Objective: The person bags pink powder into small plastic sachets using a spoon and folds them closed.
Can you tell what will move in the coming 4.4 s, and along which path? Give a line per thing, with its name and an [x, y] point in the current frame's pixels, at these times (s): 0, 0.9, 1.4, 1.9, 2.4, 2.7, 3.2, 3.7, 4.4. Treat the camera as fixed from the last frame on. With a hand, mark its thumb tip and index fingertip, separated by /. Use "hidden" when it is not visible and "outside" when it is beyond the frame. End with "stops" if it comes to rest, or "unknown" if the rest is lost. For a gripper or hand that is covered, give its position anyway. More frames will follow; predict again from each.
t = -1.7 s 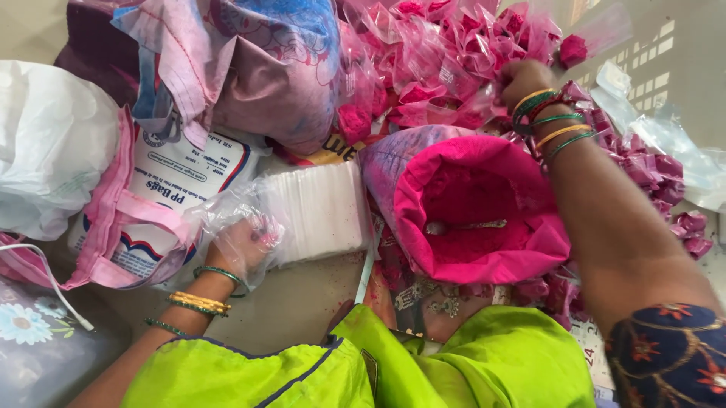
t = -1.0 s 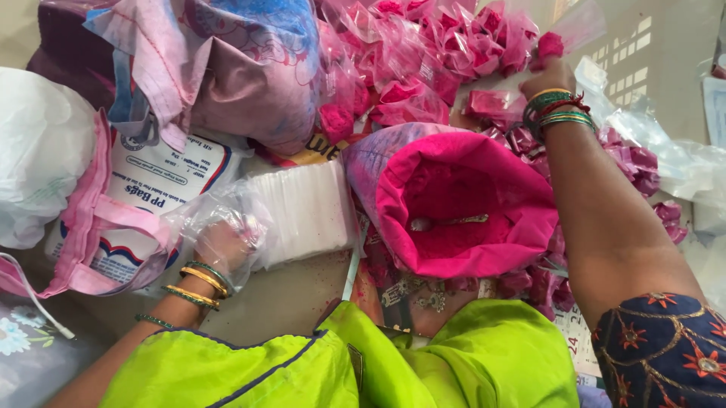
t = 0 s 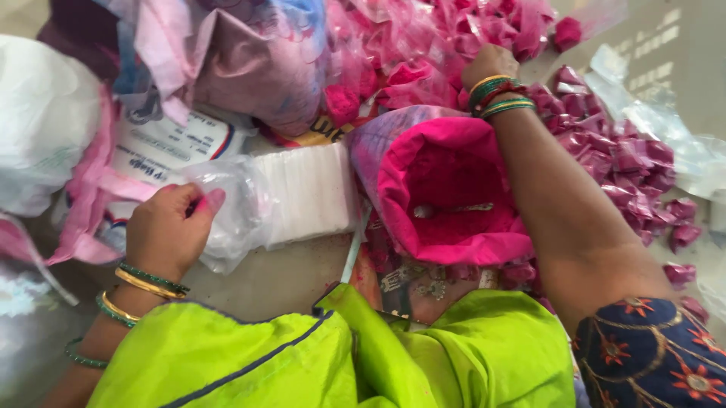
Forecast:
small clear plastic sachet: hidden [229, 150] [351, 215] [396, 241] [378, 246] [366, 246] [361, 257] [355, 272] [386, 287]
left hand: [223, 195]/[208, 201] [231, 183]/[238, 187] [341, 225]/[347, 218] [415, 285]/[396, 213] [391, 270]/[377, 223] [368, 251]/[364, 225] [346, 245]/[337, 219] [343, 256]/[336, 219] [383, 316]/[399, 232]
right hand: [476, 67]/[487, 64] [522, 68]/[506, 53] [402, 221]/[378, 205] [390, 232]/[409, 243] [392, 239]/[386, 250] [381, 257]/[391, 240] [393, 295]/[383, 268] [385, 324]/[390, 312] [409, 316]/[382, 307]

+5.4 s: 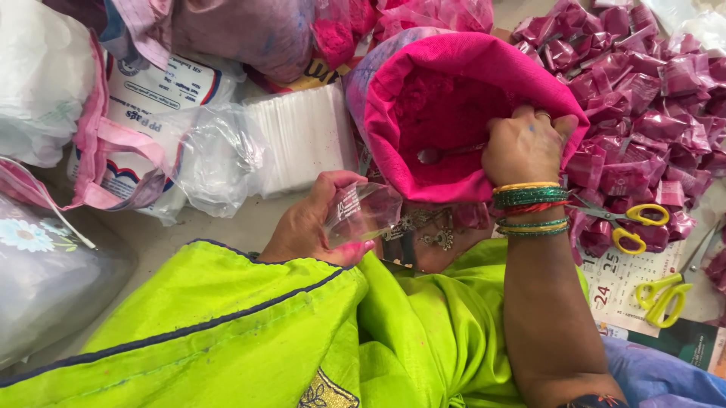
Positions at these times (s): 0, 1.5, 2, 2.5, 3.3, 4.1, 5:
small clear plastic sachet: [363, 212] [360, 210] [359, 206] [369, 175] [369, 174] [374, 181] [364, 169]
metal spoon: [454, 151] hidden [475, 135] [461, 116] [455, 141] [438, 136] [415, 134]
left hand: [369, 248]/[360, 182] [368, 246]/[358, 186] [367, 240]/[355, 180] [374, 212]/[360, 152] [374, 211]/[358, 159] [382, 218]/[363, 163] [379, 205]/[365, 155]
right hand: [501, 141]/[495, 136] [491, 104]/[500, 105] [491, 105]/[491, 106] [512, 89]/[509, 91] [472, 107]/[473, 105] [467, 109]/[466, 111] [469, 127]/[470, 119]

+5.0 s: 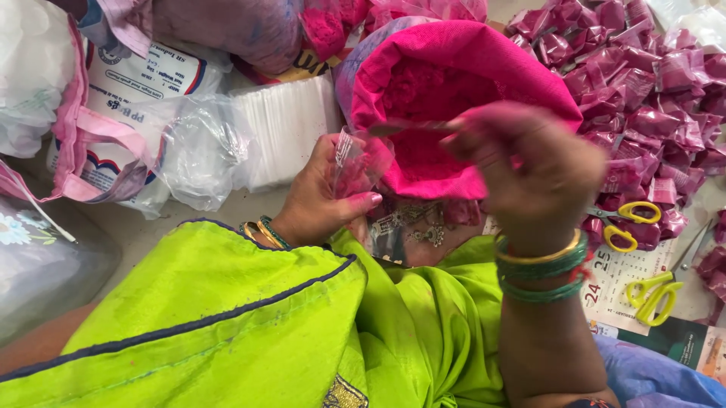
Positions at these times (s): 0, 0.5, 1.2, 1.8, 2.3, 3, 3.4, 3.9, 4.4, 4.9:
metal spoon: [414, 127] [432, 120] [449, 114] [380, 175] [459, 116] [429, 126] [451, 110] [372, 165] [454, 125] [448, 122]
right hand: [470, 119]/[471, 111] [441, 118]/[448, 115] [504, 90]/[498, 91] [404, 165]/[395, 151] [498, 95]/[493, 93] [458, 108]/[453, 108] [510, 91]/[500, 92] [405, 181]/[386, 171] [484, 100]/[483, 98] [432, 114]/[441, 119]

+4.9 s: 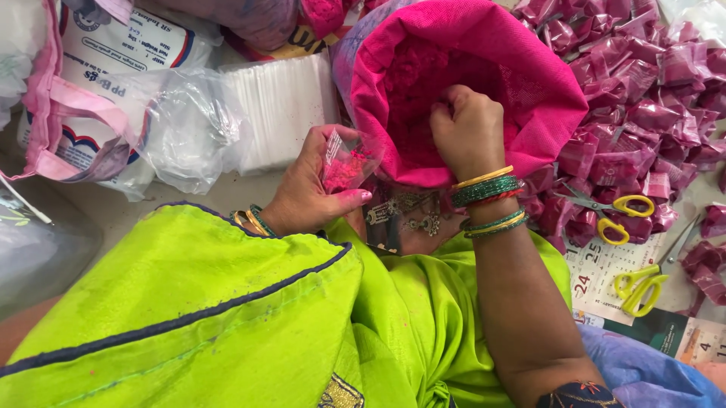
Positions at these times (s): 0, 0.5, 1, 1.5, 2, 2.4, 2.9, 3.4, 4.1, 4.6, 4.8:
small clear plastic sachet: [349, 161] [354, 158] [356, 154] [343, 148] [344, 153] [344, 157] [345, 156] [338, 146] [298, 119] [309, 134] [333, 144]
metal spoon: [454, 110] [448, 106] [392, 137] [461, 90] [443, 106] [434, 114] [438, 101] [415, 102] [425, 112] [429, 118] [435, 112]
left hand: [365, 199]/[353, 136] [371, 198]/[358, 135] [372, 198]/[359, 125] [362, 189]/[343, 111] [362, 194]/[343, 117] [363, 197]/[342, 120] [362, 198]/[344, 121] [356, 186]/[336, 111] [327, 148]/[289, 78] [338, 167]/[306, 95] [352, 182]/[329, 107]
right hand: [436, 102]/[446, 107] [499, 85]/[492, 86] [435, 129]/[428, 118] [534, 66]/[524, 57] [436, 113]/[440, 108] [469, 95]/[463, 95] [500, 83]/[489, 84] [480, 83]/[469, 81] [445, 113]/[452, 112] [456, 98]/[448, 100] [480, 92]/[472, 92]

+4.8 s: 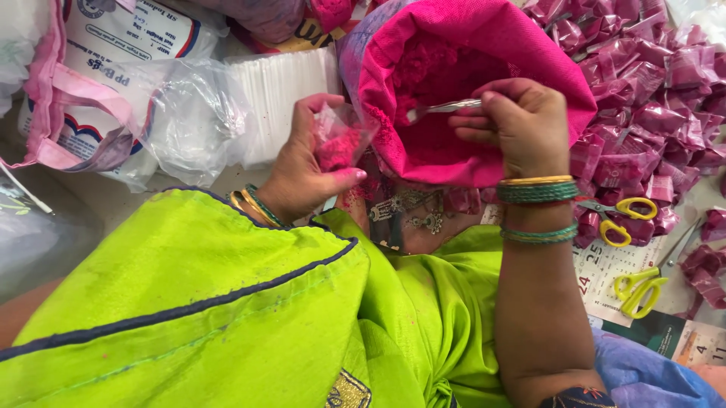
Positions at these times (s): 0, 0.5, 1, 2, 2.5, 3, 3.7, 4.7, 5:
small clear plastic sachet: [341, 138] [364, 132] [348, 98] [309, 139] [306, 144] [314, 145] [336, 138] [361, 89] [370, 116]
metal spoon: [442, 109] [462, 91] [428, 76] [484, 118] stops
pink cloth bag of powder: [468, 90] [468, 90] [468, 90] [469, 89] [476, 93] [484, 92] [458, 101] stops
left hand: [359, 177]/[338, 101] [379, 176]/[361, 94] [375, 147]/[343, 48] [350, 168]/[288, 88] [346, 171]/[289, 96] [352, 171]/[298, 97] [374, 174]/[327, 75] [347, 135]/[375, 94] [365, 182]/[395, 132]
right hand: [489, 90]/[481, 89] [536, 76]/[525, 75] [505, 98]/[498, 88] [390, 163]/[396, 152] [464, 128]/[468, 121] [403, 167]/[410, 155] [368, 181]/[373, 93] [391, 99]/[397, 75] [408, 154]/[393, 115]

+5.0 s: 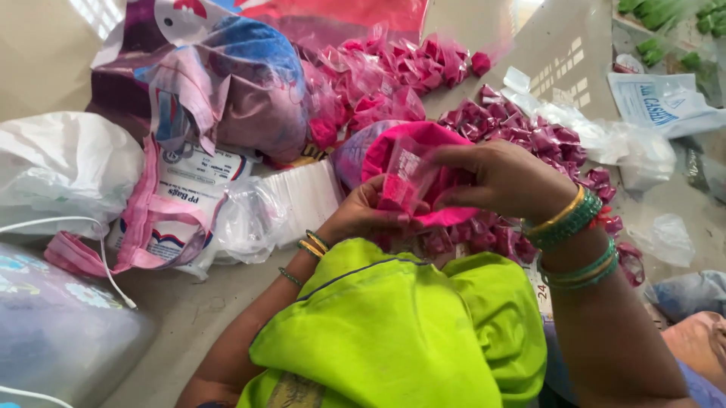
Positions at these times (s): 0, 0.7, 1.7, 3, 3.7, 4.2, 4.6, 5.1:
small clear plastic sachet: [406, 181] [461, 173] [434, 194] [411, 189] [455, 80] [440, 79] stops
left hand: [402, 222]/[411, 191] [442, 221]/[449, 186] [415, 212]/[421, 206] [412, 214]/[400, 200] [389, 223]/[377, 202] [301, 201]/[288, 197] [261, 214]/[260, 209] [262, 216]/[253, 219]
right hand: [441, 192]/[429, 176] [497, 184]/[480, 163] [435, 212]/[419, 186] [421, 190]/[416, 185] [469, 69]/[467, 67] [448, 83]/[446, 76] [498, 144]/[496, 138] [482, 154]/[478, 146]

